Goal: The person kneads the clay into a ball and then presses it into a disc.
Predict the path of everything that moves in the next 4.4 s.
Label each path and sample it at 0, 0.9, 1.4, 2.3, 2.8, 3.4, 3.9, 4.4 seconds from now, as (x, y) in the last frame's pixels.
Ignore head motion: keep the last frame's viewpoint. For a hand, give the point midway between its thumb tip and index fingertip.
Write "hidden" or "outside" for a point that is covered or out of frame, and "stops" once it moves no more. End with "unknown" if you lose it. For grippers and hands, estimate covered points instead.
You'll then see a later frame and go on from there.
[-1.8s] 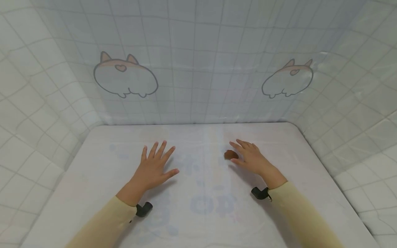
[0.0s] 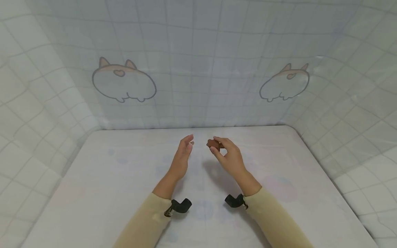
brown clay lump: (213, 145) (195, 151) (201, 159) (198, 164) (201, 166) (204, 163) (204, 165) (201, 168)
left hand: (187, 140) (181, 135) (188, 137) (179, 134) (189, 137) (190, 142) (190, 144) (187, 139)
right hand: (206, 144) (189, 151) (203, 128) (198, 141) (203, 139) (208, 128) (205, 135) (202, 144)

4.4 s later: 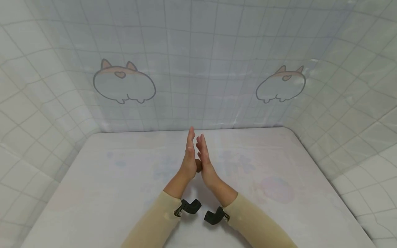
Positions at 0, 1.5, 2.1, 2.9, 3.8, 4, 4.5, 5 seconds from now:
left hand: (185, 137) (189, 144) (184, 139) (189, 145) (185, 141) (187, 142) (194, 151) (182, 146)
right hand: (200, 142) (198, 136) (196, 144) (199, 132) (201, 149) (203, 147) (206, 136) (195, 142)

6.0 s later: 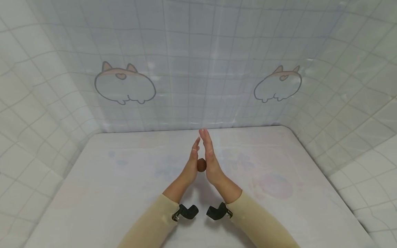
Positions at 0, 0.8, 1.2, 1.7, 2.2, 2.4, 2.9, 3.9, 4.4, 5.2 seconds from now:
left hand: (191, 142) (190, 146) (186, 140) (192, 144) (198, 149) (197, 148) (187, 137) (196, 142) (186, 135) (196, 142)
right hand: (202, 139) (199, 138) (195, 145) (207, 142) (209, 128) (207, 128) (197, 138) (205, 130) (198, 138) (206, 133)

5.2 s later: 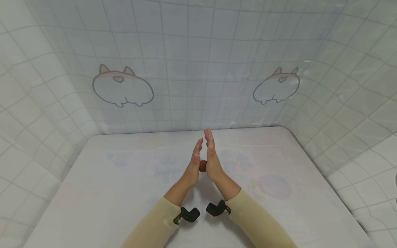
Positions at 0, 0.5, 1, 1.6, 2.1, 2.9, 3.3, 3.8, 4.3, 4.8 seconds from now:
left hand: (194, 146) (189, 144) (184, 141) (194, 147) (188, 146) (184, 141) (192, 149) (190, 146) (184, 140) (190, 145)
right hand: (204, 137) (199, 138) (195, 145) (204, 135) (198, 141) (196, 147) (202, 139) (200, 139) (195, 147) (201, 143)

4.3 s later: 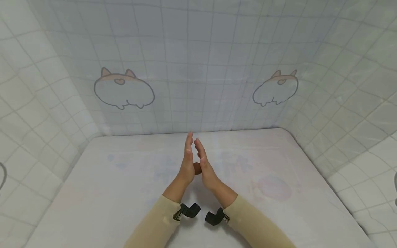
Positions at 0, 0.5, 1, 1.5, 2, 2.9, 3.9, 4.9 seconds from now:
left hand: (184, 141) (189, 146) (194, 152) (183, 144) (176, 139) (186, 149) (187, 149) (183, 144)
right hand: (195, 148) (200, 144) (203, 137) (193, 145) (188, 155) (200, 137) (200, 143) (196, 149)

